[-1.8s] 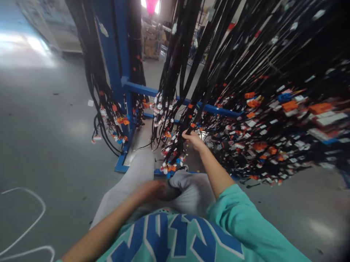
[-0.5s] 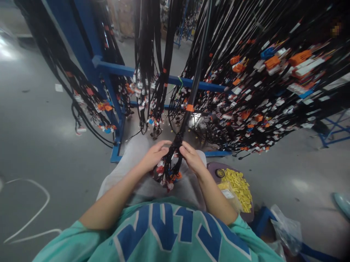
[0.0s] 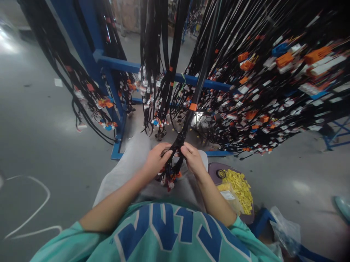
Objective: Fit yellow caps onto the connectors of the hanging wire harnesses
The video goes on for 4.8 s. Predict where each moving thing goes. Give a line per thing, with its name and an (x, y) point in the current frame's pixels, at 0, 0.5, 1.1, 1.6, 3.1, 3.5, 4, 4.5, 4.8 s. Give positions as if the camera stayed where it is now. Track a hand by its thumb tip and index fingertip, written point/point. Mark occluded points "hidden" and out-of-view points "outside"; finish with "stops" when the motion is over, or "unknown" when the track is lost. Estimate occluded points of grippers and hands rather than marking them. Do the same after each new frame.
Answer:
black wire harness with colored connectors: (175, 151) (174, 149) (174, 149) (175, 149) (175, 148) (174, 147) (170, 144) (173, 138) (174, 138)
left hand: (170, 152)/(173, 148) (169, 150)/(171, 150) (167, 148)/(168, 150) (166, 150)/(168, 151) (172, 148)/(170, 143) (173, 141)/(175, 149) (169, 145)/(171, 143) (171, 137)/(170, 137) (174, 139)/(171, 138)
right hand: (180, 147)/(175, 147) (177, 147)/(174, 145) (176, 148)/(173, 145) (177, 147)/(174, 144) (179, 148)/(177, 148) (177, 144)/(174, 143) (169, 155)/(171, 145) (178, 141)/(179, 148) (181, 138)/(182, 142)

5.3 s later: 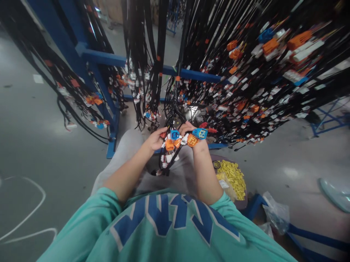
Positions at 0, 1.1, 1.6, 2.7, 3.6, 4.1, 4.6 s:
black wire harness with colored connectors: (174, 130) (177, 132) (173, 134) (175, 134) (170, 138) stops
left hand: (168, 129)/(172, 130) (171, 135)/(180, 134) (169, 132)/(178, 131) (170, 142)/(172, 143) (169, 154)/(171, 152) (171, 155)/(173, 150) (169, 153)/(170, 148)
right hand: (184, 124)/(191, 128) (184, 138)/(186, 134) (177, 152)/(175, 150) (191, 145)/(190, 146) (169, 156)/(172, 158) (167, 157)/(171, 155) (180, 153)/(177, 151)

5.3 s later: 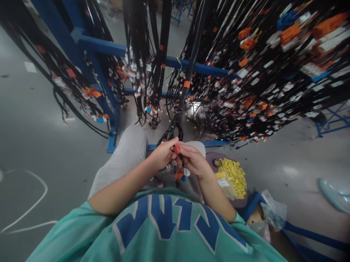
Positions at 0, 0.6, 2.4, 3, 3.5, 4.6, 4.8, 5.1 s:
small yellow cap: hidden hidden hidden (203, 159) (196, 154) (191, 152) (190, 151) (189, 143)
right hand: (179, 150)/(175, 153) (190, 151)/(181, 152) unknown

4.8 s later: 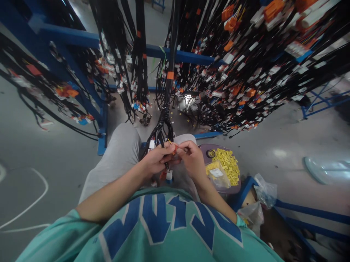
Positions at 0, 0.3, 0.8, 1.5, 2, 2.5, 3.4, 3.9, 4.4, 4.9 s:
black wire harness with colored connectors: (164, 131) (162, 128) (160, 127) (164, 123) (167, 120) (170, 119) (164, 118) (160, 122) stops
small yellow cap: (177, 147) (176, 138) hidden hidden hidden hidden hidden hidden hidden hidden
small yellow cap: hidden hidden hidden hidden hidden hidden hidden (189, 152) (178, 148) (175, 150)
left hand: (178, 146)/(177, 148) (173, 135)/(176, 138) (171, 138)/(176, 142) (178, 145)/(179, 146) (170, 138)/(178, 139) (176, 141)/(178, 141) (175, 138)/(178, 138) (176, 139)/(177, 144) (175, 140)/(177, 146) (177, 140)/(174, 152)
right hand: (177, 149)/(180, 148) (183, 142)/(180, 142) (177, 153)/(171, 155) (228, 176)/(225, 175) (220, 180)/(218, 177) (217, 176)/(217, 176) (250, 188)/(251, 189) (191, 155)/(192, 153) (180, 150)/(179, 150) (177, 150)/(176, 153)

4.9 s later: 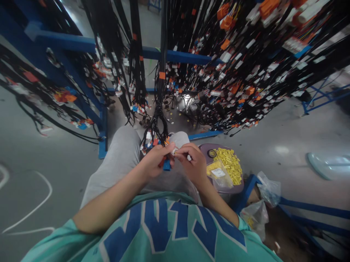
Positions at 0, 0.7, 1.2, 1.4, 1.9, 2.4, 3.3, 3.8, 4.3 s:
black wire harness with colored connectors: (157, 127) (158, 126) (157, 126) (156, 124) (156, 123) (162, 123) (177, 123) (175, 122) (172, 120)
left hand: (176, 142)/(173, 154) (178, 144)/(173, 156) (175, 144)/(172, 154) (169, 140)/(171, 147) (172, 144)/(178, 143) (184, 156)/(186, 156) (180, 152)/(184, 148) stops
right hand: (177, 153)/(176, 155) (174, 155)/(179, 154) (172, 153)/(174, 154) (174, 146)/(174, 147) (174, 159)/(173, 150) (190, 160)/(187, 152) (222, 177)/(222, 172) (221, 176)/(220, 175) unknown

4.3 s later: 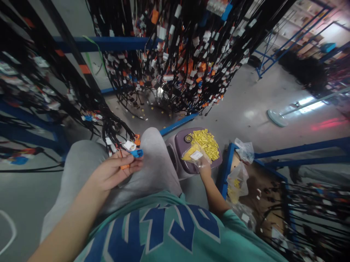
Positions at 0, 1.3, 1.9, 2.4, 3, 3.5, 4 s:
black wire harness with colored connectors: (110, 127) (89, 144) (88, 143) (88, 142) (92, 139) stops
left hand: (138, 159)/(138, 154) (127, 171)/(135, 164) (126, 170)/(134, 161) (127, 171)/(131, 167) (133, 164)/(135, 162) (125, 149)/(132, 149) (122, 153)/(128, 150)

